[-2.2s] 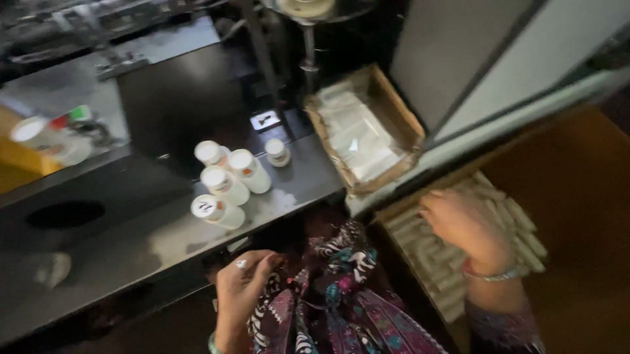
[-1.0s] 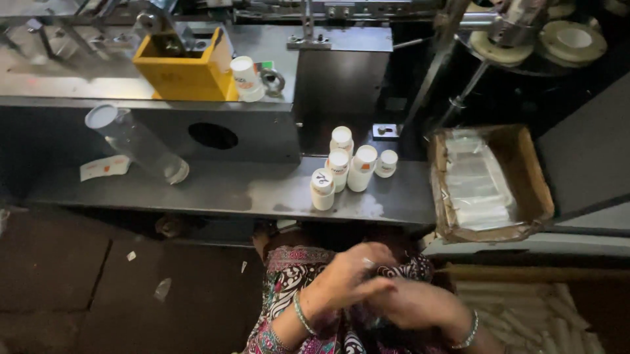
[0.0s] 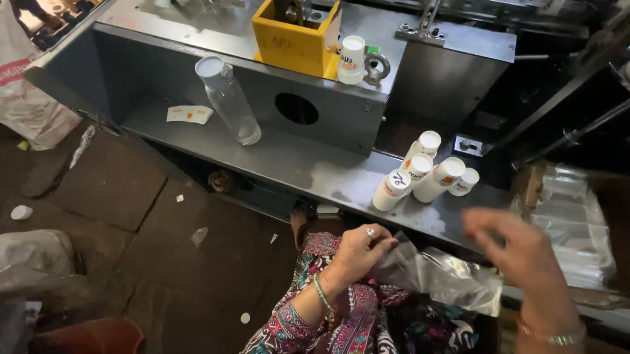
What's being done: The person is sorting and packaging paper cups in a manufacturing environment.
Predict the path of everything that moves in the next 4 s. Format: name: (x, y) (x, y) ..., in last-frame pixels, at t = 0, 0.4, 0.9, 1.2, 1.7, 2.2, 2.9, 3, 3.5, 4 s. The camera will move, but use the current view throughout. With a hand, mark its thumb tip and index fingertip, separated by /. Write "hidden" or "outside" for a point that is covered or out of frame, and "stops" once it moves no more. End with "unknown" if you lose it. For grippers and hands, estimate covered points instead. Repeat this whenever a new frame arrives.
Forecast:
stack of white paper cups: (439, 180) (422, 198) (418, 197) (418, 197) (418, 197) (418, 197) (418, 197) (418, 197) (417, 272) (437, 306)
clear plastic sleeve bag: (443, 275) (380, 282) (395, 281) (458, 261) (489, 291) (418, 299) (452, 248) (459, 229) (416, 285) (438, 303)
left hand: (394, 242)/(389, 239) (390, 260)/(386, 256) (408, 252)/(409, 242) (407, 267)/(410, 263) (395, 235)/(404, 232) (409, 266)/(409, 266) (409, 219)/(412, 217) (399, 202)/(402, 198) (397, 232)/(400, 229) (442, 288)/(445, 273)
right hand: (473, 235)/(468, 223) (430, 198)/(442, 183) (405, 275)/(403, 260) (523, 218)/(516, 219) (489, 258)/(496, 233) (426, 267)/(422, 276) (455, 208)/(451, 209) (459, 192)/(456, 193) (422, 232)/(421, 227) (471, 261)/(476, 257)

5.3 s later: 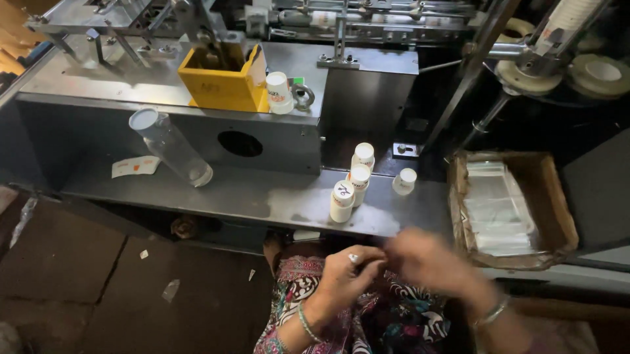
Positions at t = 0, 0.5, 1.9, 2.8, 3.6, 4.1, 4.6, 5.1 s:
stack of white paper cups: (358, 183) (358, 183) (358, 183) (356, 209) stops
clear plastic sleeve bag: hidden (392, 292) (380, 281) (346, 293) (415, 267) (390, 246) (388, 282) (395, 297)
left hand: (381, 265)/(381, 257) (356, 267)/(361, 275) (349, 254)/(350, 252) (351, 264)/(346, 264) (379, 278)/(382, 274) (367, 256)/(375, 245) (362, 267)/(367, 263) (373, 272)/(371, 266)
right hand: (411, 264)/(398, 249) (444, 298)/(447, 304) (435, 303)/(426, 303) (369, 209)/(375, 197) (438, 220)/(430, 226) unknown

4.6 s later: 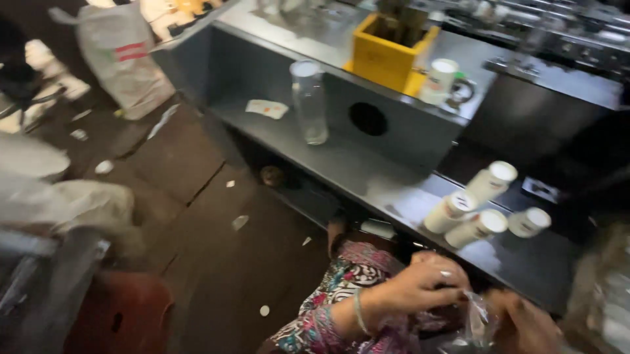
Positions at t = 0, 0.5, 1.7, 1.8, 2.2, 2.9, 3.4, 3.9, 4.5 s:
stack of white paper cups: (476, 227) (476, 227) (503, 341) (500, 350) outside hidden hidden hidden hidden
stack of white paper cups: (490, 183) (490, 183) (490, 183) (490, 183) (490, 183) (490, 183) (490, 183) (484, 196) (469, 230)
clear plastic sleeve bag: (474, 323) (470, 341) (485, 331) (478, 342) outside hidden hidden hidden hidden
clear plastic sleeve bag: hidden hidden hidden hidden hidden outside (460, 317) (438, 322) (450, 320)
left hand: (461, 293)/(468, 292) (462, 304)/(461, 297) (493, 315)/(504, 304) (495, 340)/(503, 317) (486, 298)/(486, 298) (462, 286)/(462, 287) (484, 276)/(484, 275) (445, 287)/(445, 284) (449, 289)/(466, 279)
right hand: (517, 314)/(500, 326) (472, 279)/(470, 282) (550, 296)/(550, 291) (534, 314)/(542, 312) outside outside (495, 308)/(490, 299) (485, 197)/(504, 187) (485, 285)/(480, 265)

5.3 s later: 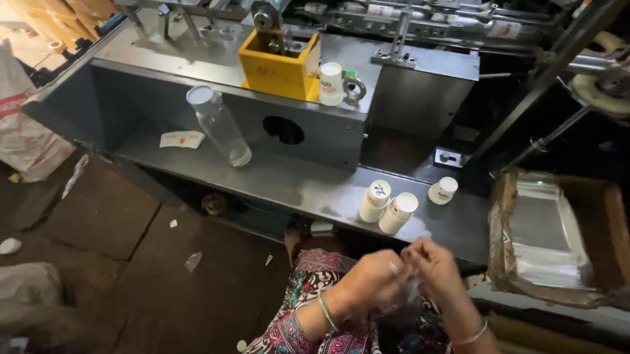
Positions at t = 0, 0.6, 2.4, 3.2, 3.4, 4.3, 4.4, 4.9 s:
stack of white paper cups: (398, 213) (403, 238) hidden hidden hidden hidden hidden hidden
tall stack of white paper cups: hidden hidden outside outside outside (421, 236) (415, 228) (401, 215)
clear plastic sleeve bag: (408, 300) (411, 245) hidden hidden hidden hidden hidden hidden
left hand: (409, 274)/(401, 273) (382, 237)/(381, 235) (388, 226)/(383, 205) (374, 225)/(372, 205) (363, 224)/(362, 208) (421, 261)/(414, 242) (409, 250)/(405, 235) (407, 237)/(407, 245)
right hand: (410, 251)/(410, 253) (409, 228)/(408, 227) outside unknown

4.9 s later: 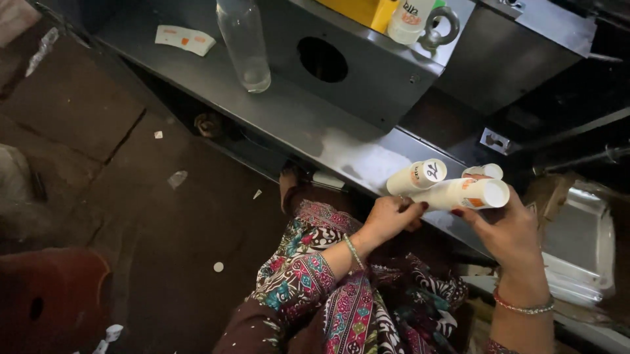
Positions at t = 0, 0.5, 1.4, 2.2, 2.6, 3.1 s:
tall stack of white paper cups: (461, 195) (461, 191) (502, 164) (522, 171) stops
left hand: (423, 207)/(417, 214) (434, 206)/(429, 217) (397, 234)/(387, 243) (381, 245)/(375, 242) (378, 246)/(376, 243) (388, 224)/(388, 225)
right hand: (458, 207)/(473, 178) (453, 205)/(472, 175) (469, 176)/(498, 164) (478, 220)/(484, 208) (460, 228)/(475, 213) unknown

